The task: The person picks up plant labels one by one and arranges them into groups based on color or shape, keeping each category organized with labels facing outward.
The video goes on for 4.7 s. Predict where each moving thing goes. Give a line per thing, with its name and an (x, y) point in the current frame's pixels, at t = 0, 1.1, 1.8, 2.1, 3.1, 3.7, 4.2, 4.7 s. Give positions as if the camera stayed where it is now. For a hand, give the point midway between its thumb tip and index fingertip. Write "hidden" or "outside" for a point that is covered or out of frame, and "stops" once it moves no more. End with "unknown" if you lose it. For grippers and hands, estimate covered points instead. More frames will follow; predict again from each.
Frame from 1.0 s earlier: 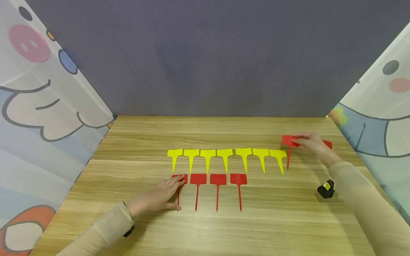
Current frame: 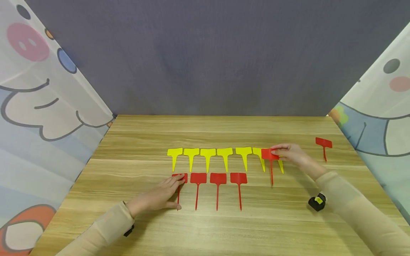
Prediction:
red T-shaped plant label: (270, 158) (261, 171) (260, 176) (260, 178) stops
right hand: (273, 152) (263, 167) (263, 171) (262, 174) (261, 178) (260, 179) (265, 176) (274, 166)

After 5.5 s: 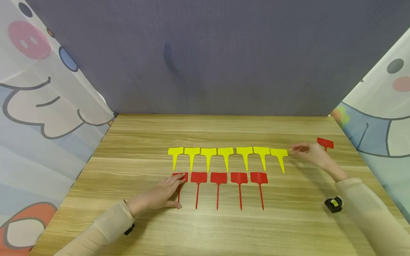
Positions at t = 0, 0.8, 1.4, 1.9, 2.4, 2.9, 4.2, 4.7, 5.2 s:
right hand: (297, 151) (318, 145) (327, 141) (329, 140) (331, 142) (330, 141) (331, 145) unknown

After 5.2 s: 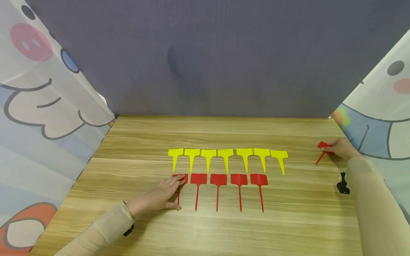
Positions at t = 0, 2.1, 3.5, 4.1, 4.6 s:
red T-shaped plant label: hidden (304, 154) (284, 176) (281, 181) (281, 183)

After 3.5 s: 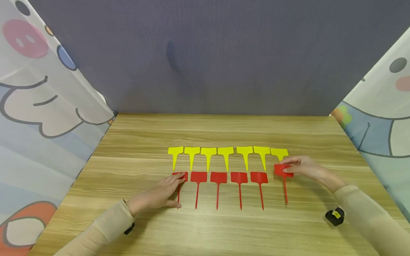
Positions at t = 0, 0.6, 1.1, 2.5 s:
right hand: (285, 170) (282, 175) (281, 178) unknown

